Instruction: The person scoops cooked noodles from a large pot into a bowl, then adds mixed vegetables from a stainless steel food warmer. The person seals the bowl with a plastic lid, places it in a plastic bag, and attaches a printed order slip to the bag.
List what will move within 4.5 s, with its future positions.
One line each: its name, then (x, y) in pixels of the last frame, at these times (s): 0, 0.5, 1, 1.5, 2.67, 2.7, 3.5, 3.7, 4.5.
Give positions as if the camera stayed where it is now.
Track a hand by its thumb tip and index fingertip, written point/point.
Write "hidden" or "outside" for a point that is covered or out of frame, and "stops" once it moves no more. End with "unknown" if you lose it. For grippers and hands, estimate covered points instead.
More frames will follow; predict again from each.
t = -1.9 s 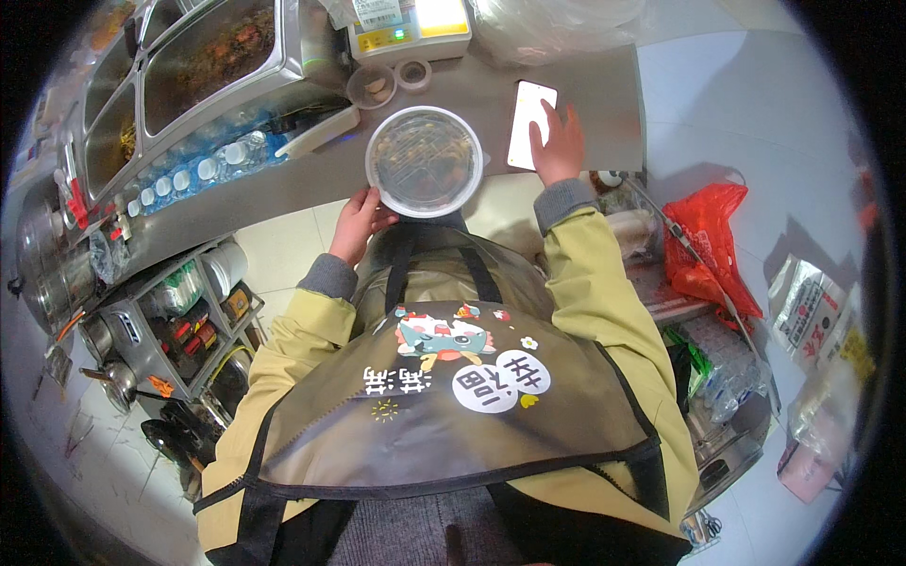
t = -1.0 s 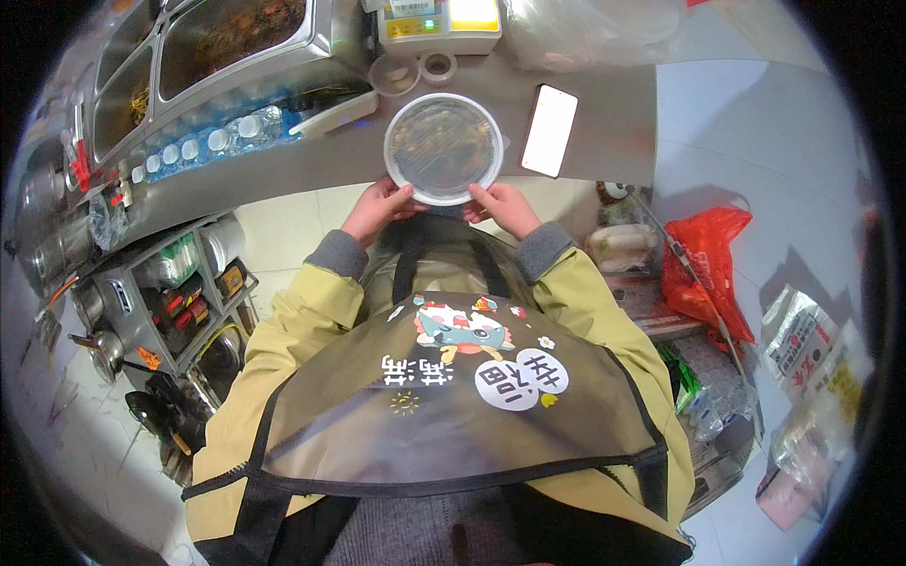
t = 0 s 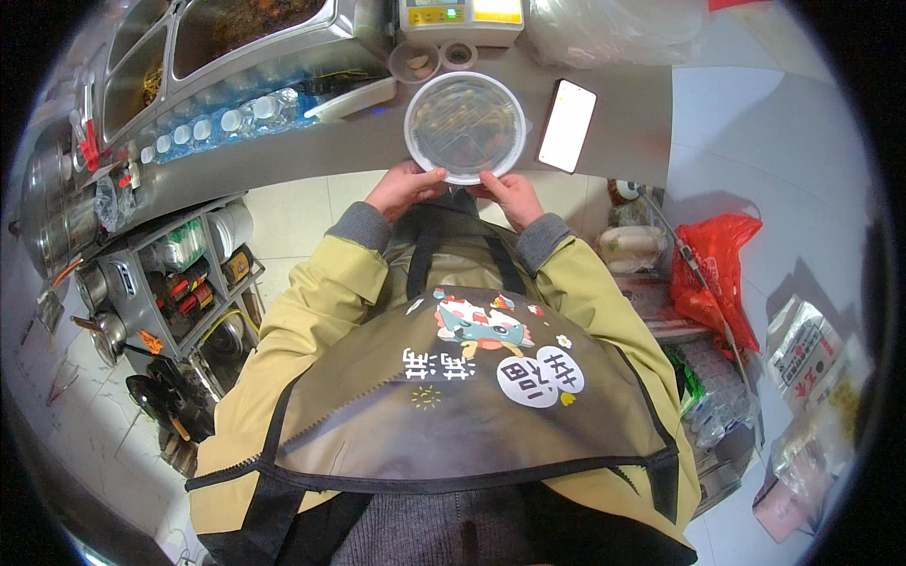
left hand: (443, 171)/(448, 171) (421, 145)/(422, 146) (421, 150)/(410, 145) (401, 115)/(399, 115) stops
right hand: (482, 172)/(471, 182) (483, 173)/(474, 182) (506, 151)/(506, 166) (529, 119)/(518, 125) (576, 138)/(590, 122) (576, 138)/(590, 121) (574, 140)/(593, 125) (571, 139)/(588, 121) (570, 154)/(597, 134)

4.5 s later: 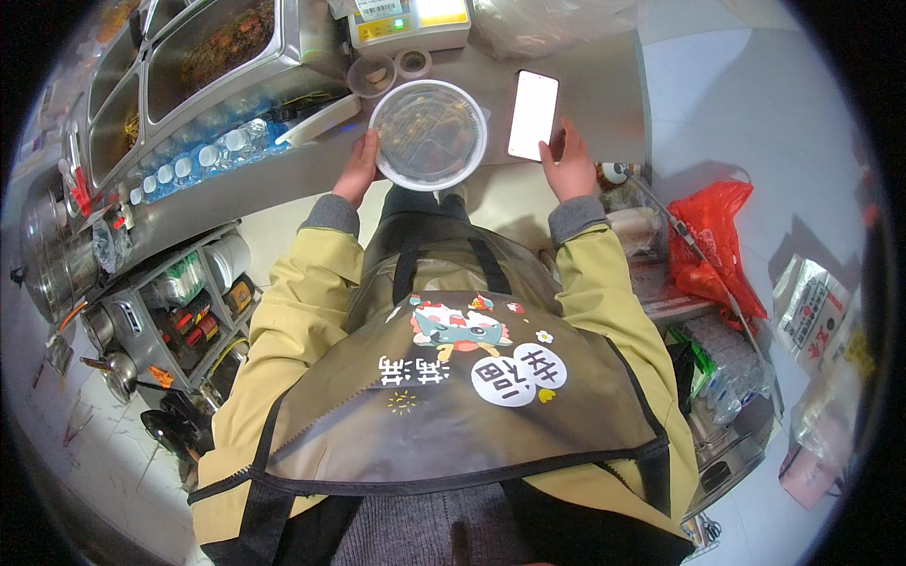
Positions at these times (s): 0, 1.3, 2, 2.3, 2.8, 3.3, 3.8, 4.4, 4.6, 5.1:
left hand: (369, 130)/(375, 132) (435, 130)/(410, 94) (428, 133)/(404, 95) (424, 133)/(397, 99) (378, 159)/(382, 162) (403, 175)/(414, 176) (412, 176)/(420, 174) (410, 179)/(417, 178) (407, 178)/(410, 177) (412, 179)/(422, 183)
right hand: (541, 144)/(566, 119) (437, 122)/(471, 91) (424, 130)/(465, 88) (424, 129)/(457, 85) (467, 152)/(468, 158) (464, 156)/(458, 165) (473, 119)/(470, 129) (460, 95)/(455, 102) (463, 101)/(459, 110) (445, 169)/(435, 190)

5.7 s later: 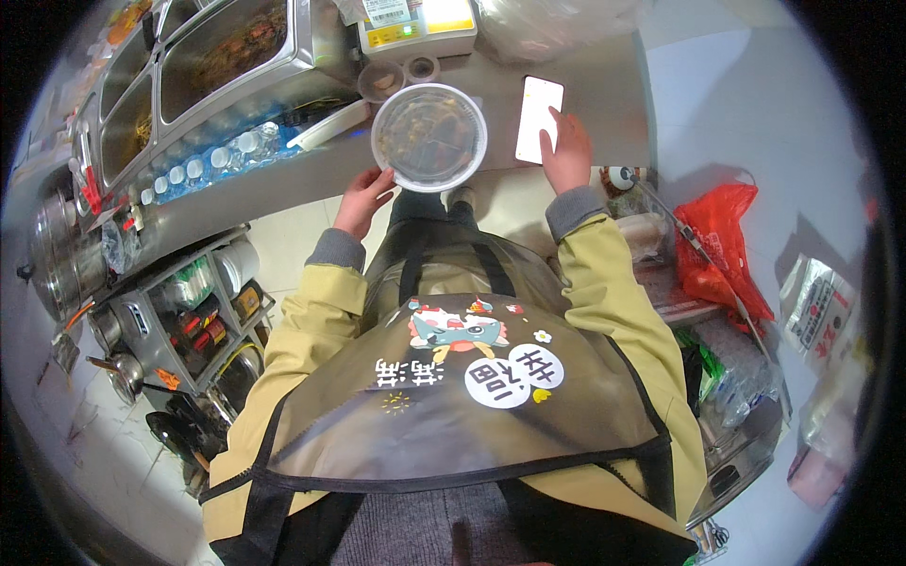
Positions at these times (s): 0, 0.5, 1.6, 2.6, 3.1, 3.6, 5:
left hand: (385, 167)/(391, 170) (388, 171)/(390, 172) (398, 166)/(392, 159) (396, 165)/(396, 161) (403, 168)/(398, 149) (405, 173)/(396, 149) (401, 174)/(393, 166)
right hand: (543, 129)/(553, 108) (529, 111)/(542, 89) (477, 100)/(474, 101) (474, 160)/(465, 170) (488, 155)/(482, 165) (516, 156)/(562, 137) (516, 158)/(554, 133)

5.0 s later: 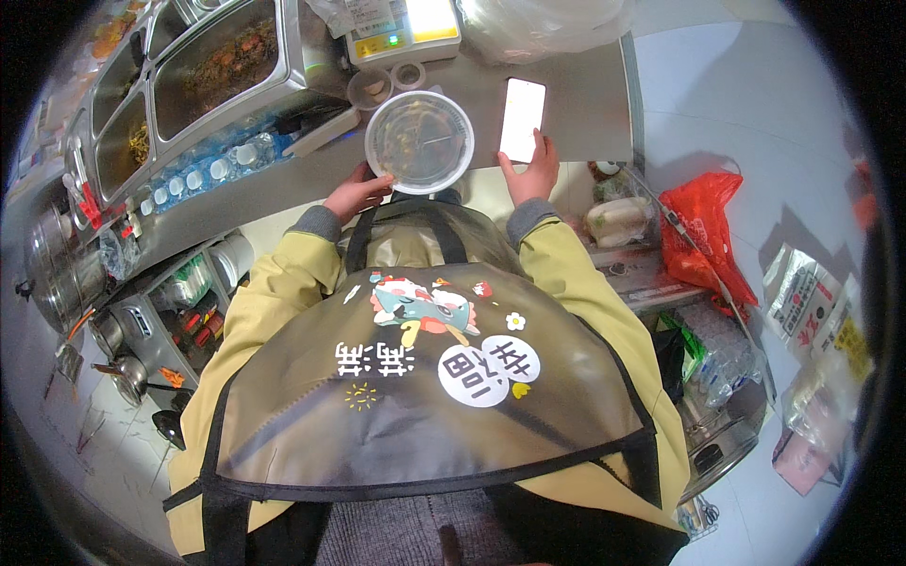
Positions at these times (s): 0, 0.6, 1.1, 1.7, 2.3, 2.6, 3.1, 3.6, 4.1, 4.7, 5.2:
round plastic food bowl with clear lid: (419, 141) (422, 143) (424, 144) (424, 139) (466, 115) (461, 121) (458, 109) stops
translucent plastic bag with yellow label: (845, 337) (845, 337) (845, 337) (845, 337) (845, 337) (845, 337) (845, 337) (849, 339) (852, 344) (845, 340) (661, 174)
left hand: (391, 176)/(383, 165) (388, 175)/(385, 173) (386, 175)/(385, 177) (398, 183)/(392, 175) (430, 149)/(433, 145) (402, 146)/(404, 137) (385, 149)/(392, 156) (423, 138)/(402, 126) (454, 116)/(443, 101) (509, 119)/(507, 106) (562, 149)/(563, 139)
right hand: (501, 155)/(537, 130) (501, 164)/(535, 137) (495, 154)/(545, 132) (529, 131)/(575, 123) (598, 156)/(626, 152) (742, 232)/(758, 235) (822, 313)/(838, 318) (828, 316)/(829, 318) (835, 321)/(832, 323) (821, 305)/(821, 312) (688, 237)/(685, 231)

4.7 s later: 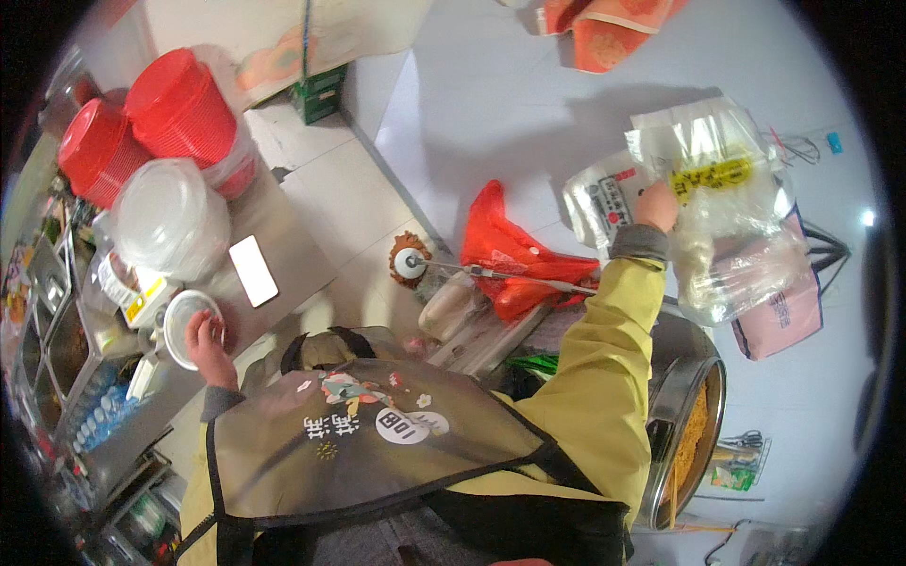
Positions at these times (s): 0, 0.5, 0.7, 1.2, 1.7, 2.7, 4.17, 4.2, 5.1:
round plastic food bowl with clear lid: (193, 328) (193, 328) (193, 328) (193, 328) (193, 328) (193, 328) (193, 328) (193, 328) (220, 323)
translucent plastic bag with yellow label: (709, 174) (249, 303) (239, 305) (182, 361) (186, 376) (140, 394) (134, 422) (137, 424) (134, 441)
left hand: (204, 322)/(201, 312) (225, 324)/(234, 313) (182, 341)/(211, 326) (158, 388)/(171, 382) (147, 389)/(157, 397) (165, 444)/(159, 447) (151, 453)/(144, 440) (155, 458)/(146, 444) (153, 413)/(167, 407)
right hand: (646, 187)/(653, 191) (306, 320)/(309, 315) (284, 262)/(251, 256) (244, 305)/(232, 285) (261, 303)/(263, 283) (182, 304)/(183, 307) (198, 377)/(193, 374) (207, 378)/(201, 376) (261, 329)/(256, 316)

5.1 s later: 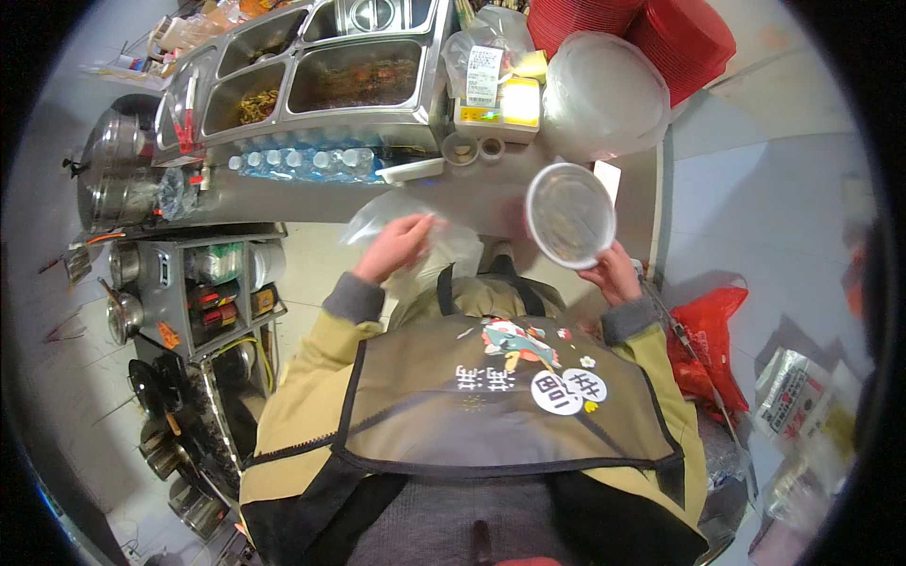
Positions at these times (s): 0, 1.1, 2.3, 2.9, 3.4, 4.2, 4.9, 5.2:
round plastic food bowl with clear lid: (571, 215) (526, 185) (504, 200) stops
translucent plastic bag with yellow label: (411, 238) (519, 198) (521, 195) (531, 195) (528, 191) (528, 192) (510, 173) (499, 172)
left hand: (431, 221)/(445, 227) (475, 233)/(470, 232) (483, 186)/(487, 177) (501, 229)/(496, 222) (493, 225)/(489, 215) (494, 214)/(493, 208) (462, 193)/(463, 168) (466, 203)/(476, 173)
right hand: (597, 253)/(591, 236) (557, 203)/(569, 177) (550, 181)/(544, 173) (590, 215)/(598, 194) (591, 233)/(594, 217) (593, 226)/(600, 208) (644, 110)/(642, 87) (483, 9)/outside

